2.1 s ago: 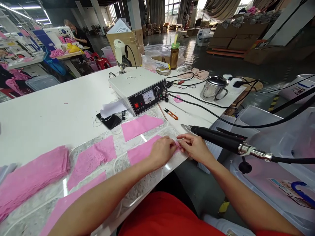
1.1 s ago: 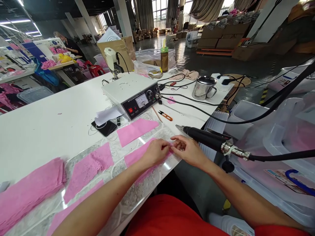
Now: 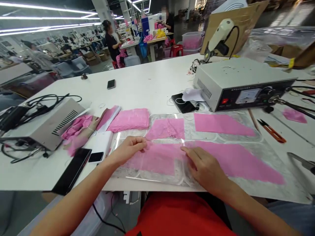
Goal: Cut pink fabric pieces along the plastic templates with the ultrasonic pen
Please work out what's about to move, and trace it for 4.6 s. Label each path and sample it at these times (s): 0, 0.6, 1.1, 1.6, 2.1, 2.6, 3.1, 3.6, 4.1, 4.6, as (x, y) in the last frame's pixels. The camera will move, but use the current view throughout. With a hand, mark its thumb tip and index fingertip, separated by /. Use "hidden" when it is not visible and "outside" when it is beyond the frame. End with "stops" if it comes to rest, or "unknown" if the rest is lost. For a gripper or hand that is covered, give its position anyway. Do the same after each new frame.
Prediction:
sheer pink fabric piece: (161, 157) (153, 158) (150, 158) (152, 159) (150, 150) stops
black ultrasonic pen: (306, 165) (306, 165) (306, 165) (306, 165) (306, 165) (306, 165) (306, 165) (306, 165) outside hidden
left hand: (148, 144)/(146, 151) (126, 158)/(126, 165) (123, 159)/(125, 163) (134, 164)/(142, 156) (139, 163)/(147, 156) (205, 165)/(215, 156) (204, 165)/(218, 157) (200, 165)/(209, 158) (234, 163)/(246, 160) unknown
right hand: (192, 158)/(180, 149) (179, 147)/(177, 146) (172, 146)/(173, 149) (175, 170)/(172, 171) (190, 170)/(184, 170) (282, 173)/(271, 163) (291, 179)/(280, 167) (293, 184)/(278, 173) unknown

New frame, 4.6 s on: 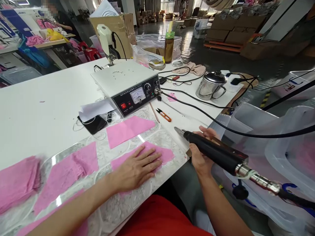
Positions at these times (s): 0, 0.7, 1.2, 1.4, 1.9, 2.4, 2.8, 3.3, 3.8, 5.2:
right hand: (192, 143)/(207, 129) (222, 150)/(219, 149) (215, 149)/(214, 148) (214, 151)/(214, 148) (228, 163)/(224, 154) (189, 190)/(184, 177) (157, 206)/(152, 192) (132, 215)/(130, 202) (128, 220)/(129, 210) outside

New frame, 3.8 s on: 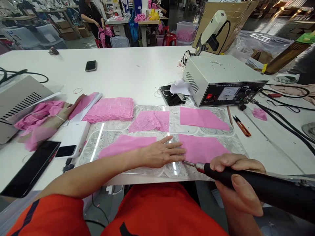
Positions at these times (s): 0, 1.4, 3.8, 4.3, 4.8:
black ultrasonic pen: (263, 185) (203, 176) hidden hidden hidden
left hand: (172, 158)/(185, 160) (138, 172)/(148, 161) (96, 164)/(111, 163) (96, 166)/(110, 166) (92, 169)/(107, 169)
right hand: (233, 175)/(236, 169) (189, 174)/(187, 162) unknown

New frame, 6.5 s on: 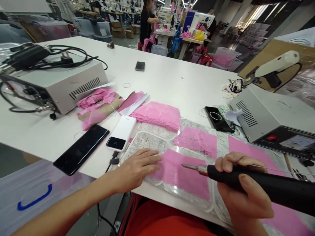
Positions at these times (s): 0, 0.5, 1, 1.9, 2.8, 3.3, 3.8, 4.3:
black ultrasonic pen: (261, 186) (289, 198) outside outside outside outside outside outside
left hand: (145, 166)/(160, 169) (162, 163)/(172, 159) (188, 187)/(195, 182) (194, 201)/(206, 187) (204, 222)/(213, 205) (162, 182)/(177, 173) (150, 179)/(160, 166) (154, 171)/(166, 164)
right hand: (239, 175)/(241, 166) (268, 190)/(270, 179) outside/(306, 197) outside outside outside unknown

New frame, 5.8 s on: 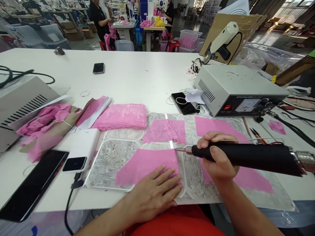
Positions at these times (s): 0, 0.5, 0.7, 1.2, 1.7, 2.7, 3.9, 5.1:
black ultrasonic pen: (246, 156) (217, 154) (196, 145) (174, 142) (169, 145) (156, 157) (134, 172) (227, 148)
left hand: (177, 203)/(183, 187) (149, 195)/(155, 182) (125, 192)/(132, 178) (122, 194)/(129, 182) (122, 195)/(128, 182) (116, 203)/(122, 189) (116, 206)/(121, 191) (124, 190)/(131, 179)
right hand: (212, 146)/(215, 143) (200, 146)/(202, 141) (170, 141)/(173, 137) (153, 141)/(155, 136) (150, 144)/(152, 140) (140, 155)/(141, 150) (117, 170)/(123, 165) (195, 142)/(197, 138)

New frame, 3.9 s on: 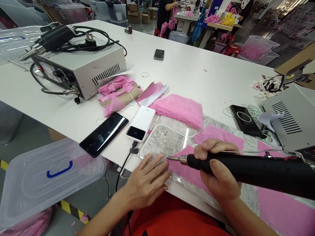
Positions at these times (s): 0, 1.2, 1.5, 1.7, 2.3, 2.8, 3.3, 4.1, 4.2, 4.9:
black ultrasonic pen: (251, 170) outside outside outside outside outside outside outside outside outside
left hand: (164, 183)/(171, 173) (175, 174)/(186, 168) (176, 174)/(186, 167) (176, 174)/(186, 167) (176, 174)/(186, 167) (176, 174)/(186, 168) (177, 174)/(188, 167) (174, 172)/(186, 167) (174, 171)/(186, 166) (170, 169)/(186, 166)
right hand: (212, 157)/(214, 155) (309, 172)/outside (284, 161)/(291, 158) (275, 158)/(282, 155) (280, 159)/(285, 156) (287, 164)/(294, 162) outside outside outside outside

